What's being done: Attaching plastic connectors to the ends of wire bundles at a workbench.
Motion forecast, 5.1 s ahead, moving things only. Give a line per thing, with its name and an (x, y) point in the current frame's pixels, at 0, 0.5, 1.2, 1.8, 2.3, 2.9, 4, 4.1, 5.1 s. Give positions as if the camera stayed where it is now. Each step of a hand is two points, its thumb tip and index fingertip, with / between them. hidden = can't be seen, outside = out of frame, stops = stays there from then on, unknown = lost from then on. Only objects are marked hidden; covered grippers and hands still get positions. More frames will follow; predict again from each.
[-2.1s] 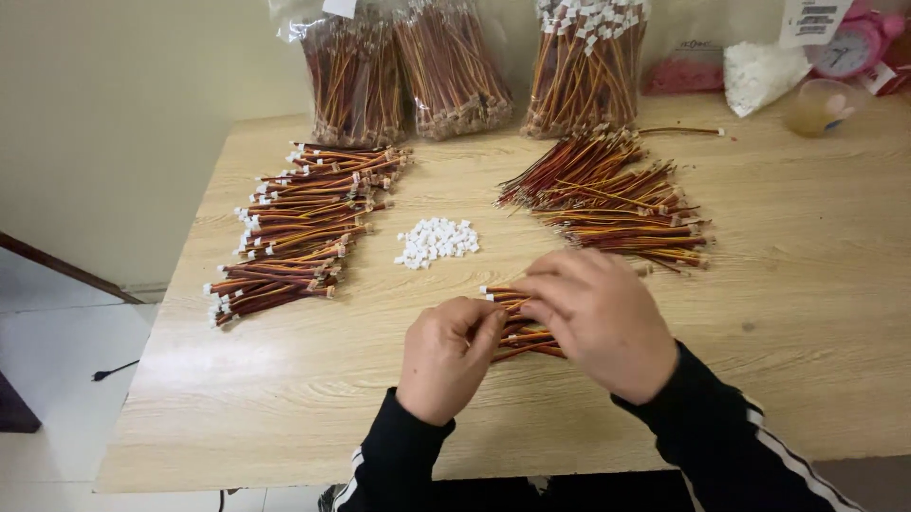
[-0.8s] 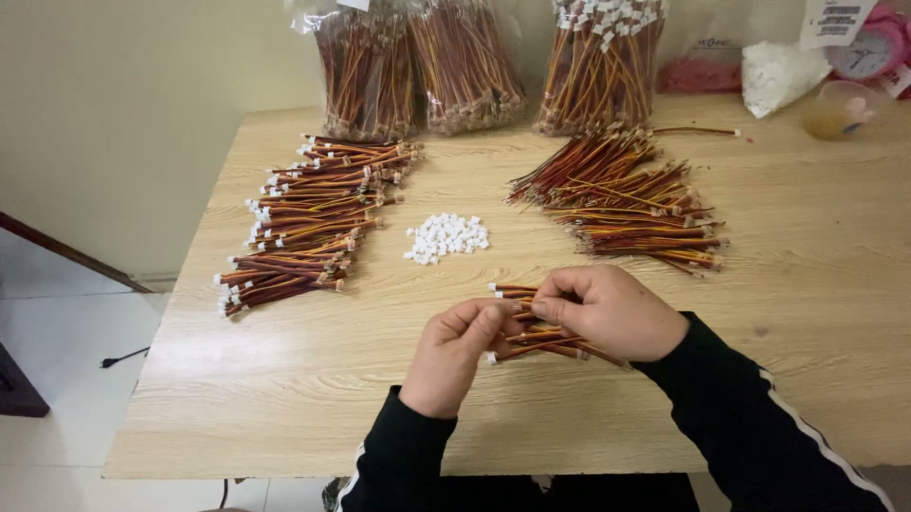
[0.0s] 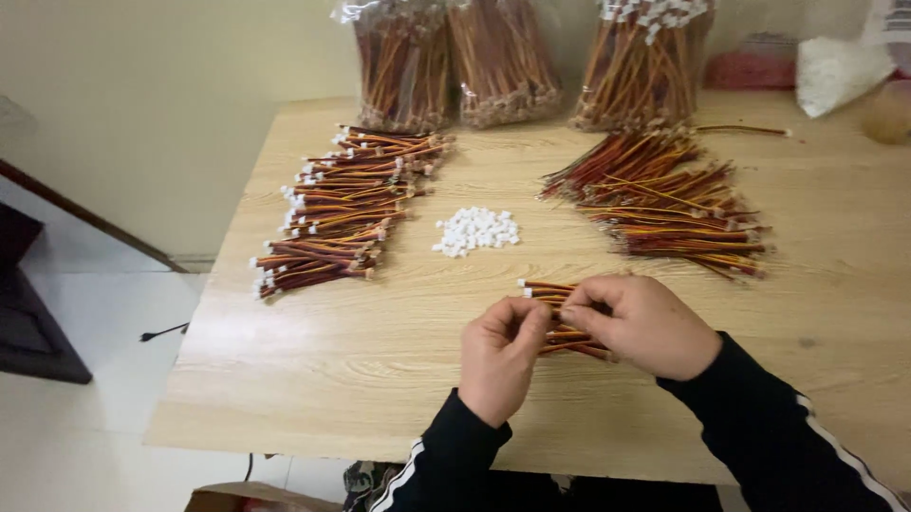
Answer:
red, orange and brown wire bundle: (587, 338) (613, 343) (609, 343) (585, 334) (581, 333) (575, 329) (579, 324) (580, 324) (627, 325)
small white plastic connector: hidden hidden hidden hidden (524, 297) (524, 304) (536, 313) stops
left hand: (543, 311)/(547, 315) (468, 257)/(457, 250) (495, 269)/(497, 257) (538, 324)/(539, 299) (516, 309)/(519, 291) (510, 306)/(528, 291) (524, 318)/(528, 303) stops
right hand: (566, 314)/(572, 327) (574, 296)/(569, 304) (569, 298)/(568, 309) (560, 312)/(570, 329) (560, 314)/(571, 332) (555, 317)/(567, 336) (563, 318)/(570, 335) (561, 316)/(571, 334) (561, 307)/(569, 323)

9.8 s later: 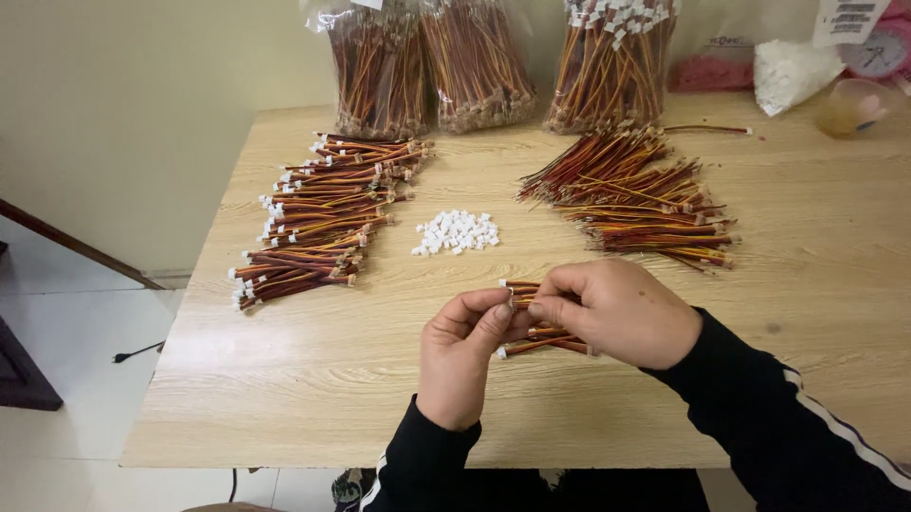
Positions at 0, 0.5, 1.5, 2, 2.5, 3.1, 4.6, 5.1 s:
red, orange and brown wire bundle: hidden hidden hidden hidden (634, 192) (631, 186) (561, 303) (500, 245)
left hand: (506, 311)/(506, 298) (511, 311)/(512, 301) (510, 315)/(512, 301) (521, 315)/(524, 305) (504, 299)/(502, 290) (508, 303)/(505, 288) (560, 308)/(561, 273) (500, 256)/(508, 243)
right hand: (535, 309)/(551, 326) (532, 308)/(545, 326) (531, 311)/(540, 323) (535, 303)/(548, 309) (675, 204)/(674, 207) (682, 197)/(685, 199) (581, 298)/(573, 282) unknown

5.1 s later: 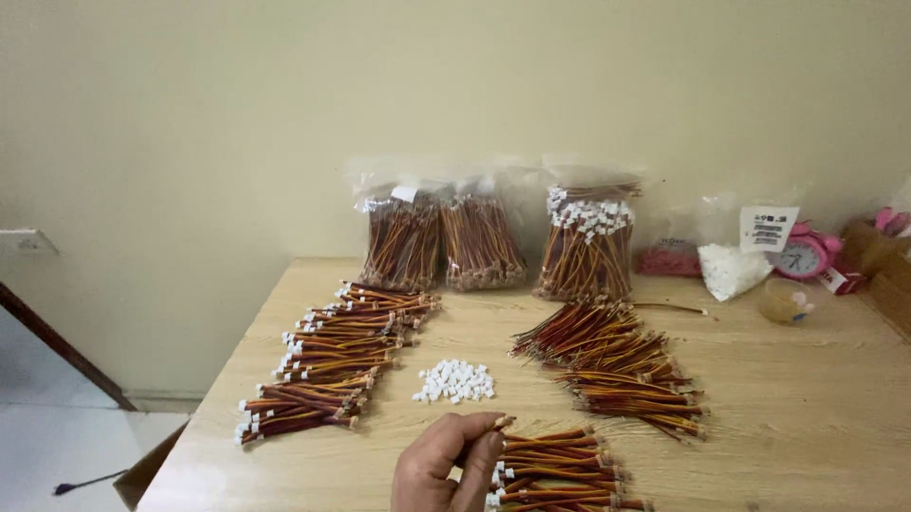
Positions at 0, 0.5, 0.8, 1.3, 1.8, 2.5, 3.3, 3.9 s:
red, orange and brown wire bundle: (498, 424) (523, 452) (533, 424) (551, 440) (530, 447) (551, 483) (574, 439) (572, 474)
left hand: (498, 435)/(505, 422) (526, 452)/(538, 453) (538, 438)/(541, 441) (482, 463)/(485, 476) (510, 451)/(511, 458) (521, 481)/(516, 489) (459, 414)/(453, 409) (507, 438)/(512, 425)

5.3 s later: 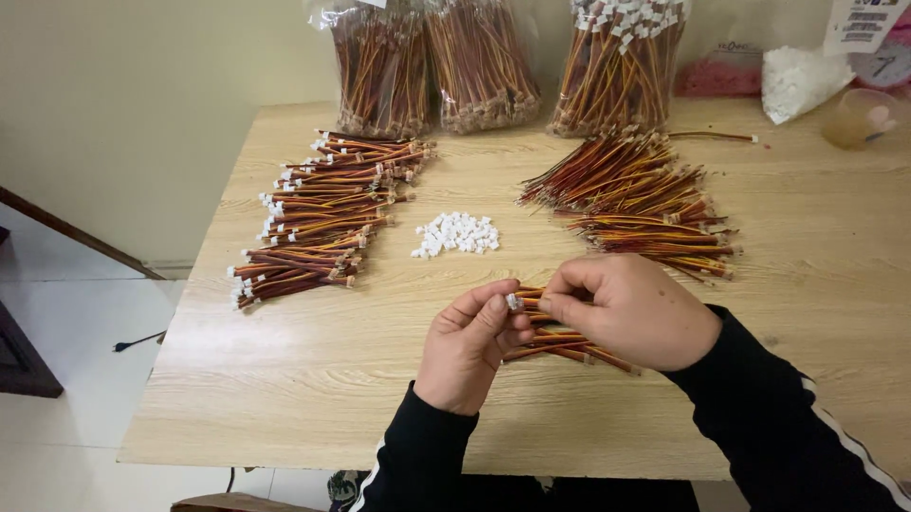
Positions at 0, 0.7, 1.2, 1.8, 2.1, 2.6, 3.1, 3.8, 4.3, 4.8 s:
red, orange and brown wire bundle: (581, 331) (579, 332) (579, 327) (591, 315) (608, 313) (609, 312) (582, 323) stops

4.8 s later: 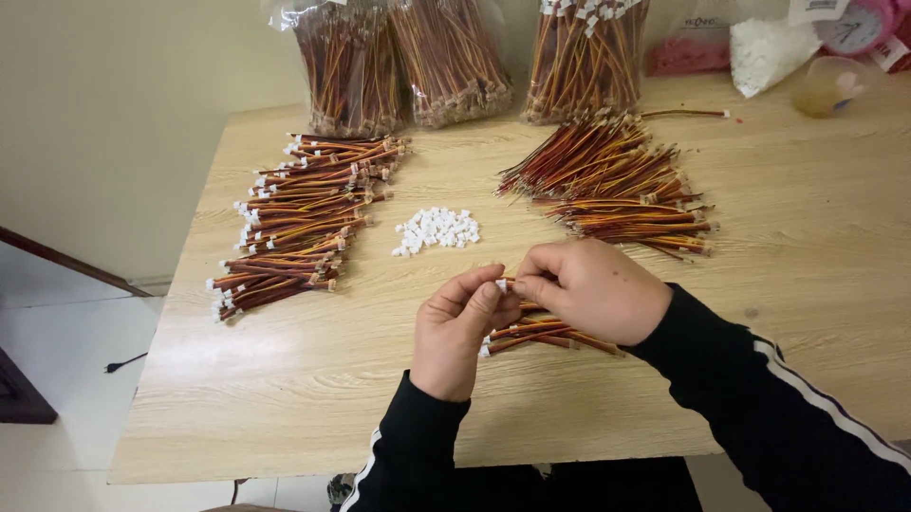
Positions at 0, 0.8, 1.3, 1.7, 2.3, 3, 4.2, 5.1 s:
red, orange and brown wire bundle: hidden hidden (649, 215) (665, 198) (586, 248) (559, 316) (570, 285) (528, 328)
left hand: (493, 287)/(500, 273) (502, 279)/(505, 274) (495, 294)/(494, 280) (503, 304)/(508, 292) (576, 300)/(554, 253) (544, 326)/(560, 313) (494, 313)/(498, 322) (514, 333)/(509, 337)
right hand: (521, 287)/(527, 294) (543, 264)/(543, 267) (701, 232)/(702, 221) (716, 207)/(715, 204) (622, 248)/(617, 242) (577, 316)/(558, 294) (652, 257)/(644, 265) (540, 319)/(546, 325)

